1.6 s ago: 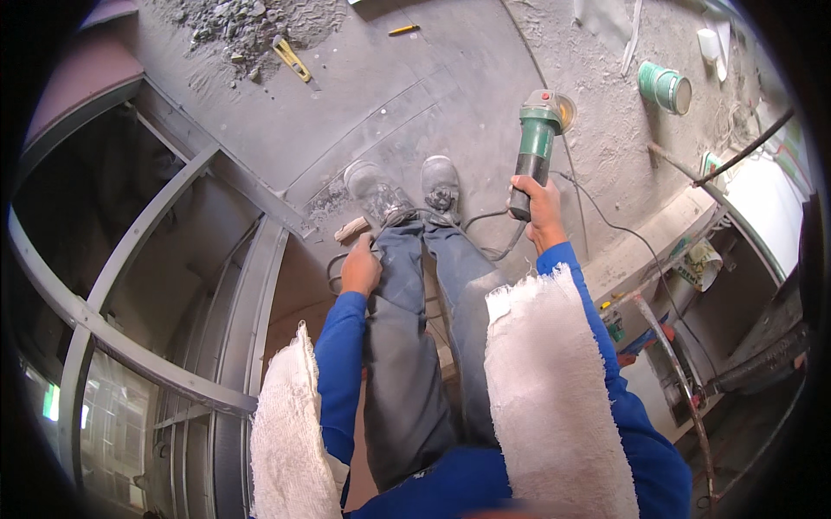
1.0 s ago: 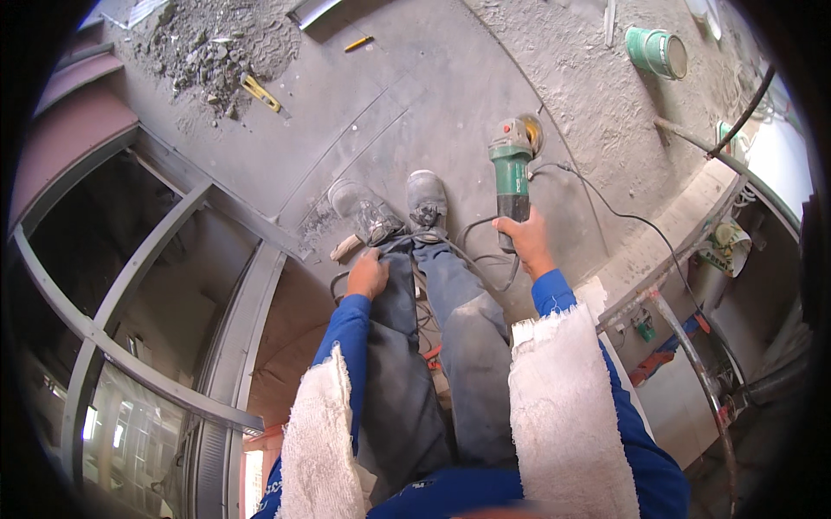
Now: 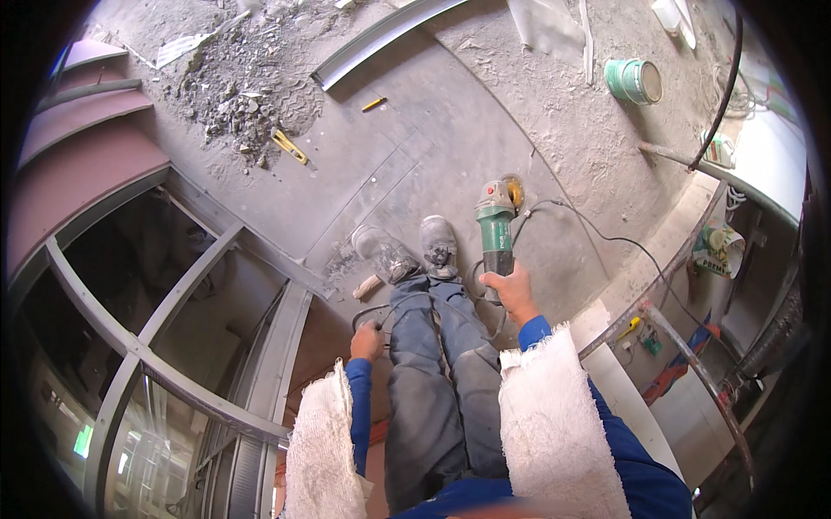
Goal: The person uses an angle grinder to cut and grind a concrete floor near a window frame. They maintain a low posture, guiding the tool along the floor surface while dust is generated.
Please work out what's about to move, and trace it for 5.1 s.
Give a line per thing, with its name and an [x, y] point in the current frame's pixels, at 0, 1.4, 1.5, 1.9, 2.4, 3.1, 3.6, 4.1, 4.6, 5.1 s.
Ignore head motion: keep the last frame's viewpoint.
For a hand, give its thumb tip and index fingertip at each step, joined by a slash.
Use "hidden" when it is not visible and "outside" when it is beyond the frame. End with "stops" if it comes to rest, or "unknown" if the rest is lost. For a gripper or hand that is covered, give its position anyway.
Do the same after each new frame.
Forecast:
green angle grinder: [496, 228] [497, 246] [500, 247] [503, 250] [498, 248] [461, 257] [422, 280] [429, 278] [413, 272] [404, 237]
black power cord: [390, 306] [600, 251] stops
left hand: [381, 330]/[379, 327] [341, 375]/[355, 342] [287, 435]/[315, 404] outside/[175, 488] outside [412, 272]/[430, 283] [386, 260]/[420, 256] [391, 257]/[425, 255] [376, 258]/[405, 250] [368, 223]/[394, 215]
right hand: [483, 276]/[491, 265] [482, 295]/[488, 286] [486, 292]/[493, 287] [487, 295]/[495, 290] [481, 294]/[487, 287] [457, 308]/[470, 293] [436, 326]/[450, 307] [451, 326]/[463, 301] [438, 317]/[452, 294] [427, 278]/[437, 256]

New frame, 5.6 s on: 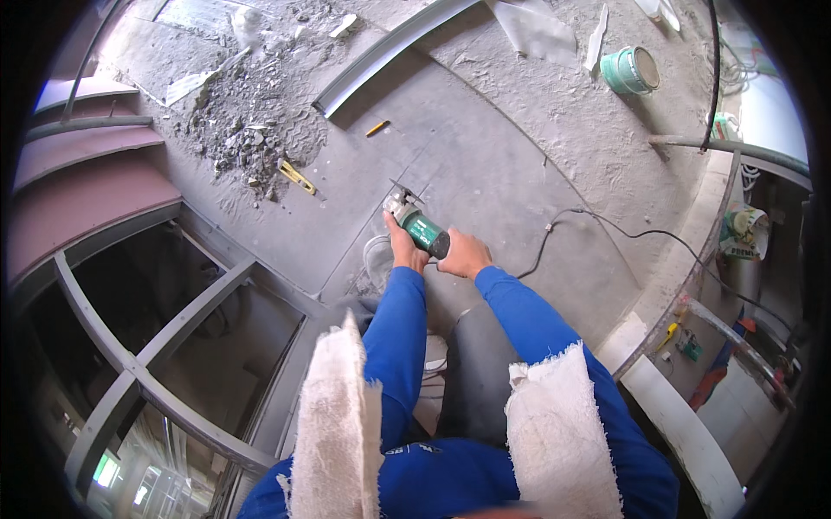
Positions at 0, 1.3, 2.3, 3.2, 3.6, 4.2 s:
green angle grinder: [417, 224] [402, 188] [407, 190] [402, 186] [408, 197] [411, 196]
left hand: [381, 211]/[409, 208] [409, 179]/[411, 183] [420, 186]/[419, 189] [416, 182]/[417, 184] [424, 196]/[422, 197] [427, 196]/[424, 196]
right hand: [443, 262]/[451, 242] [427, 225]/[434, 206] [437, 222]/[439, 205] [437, 216]/[439, 197] [439, 228]/[442, 210] [439, 227]/[443, 209]

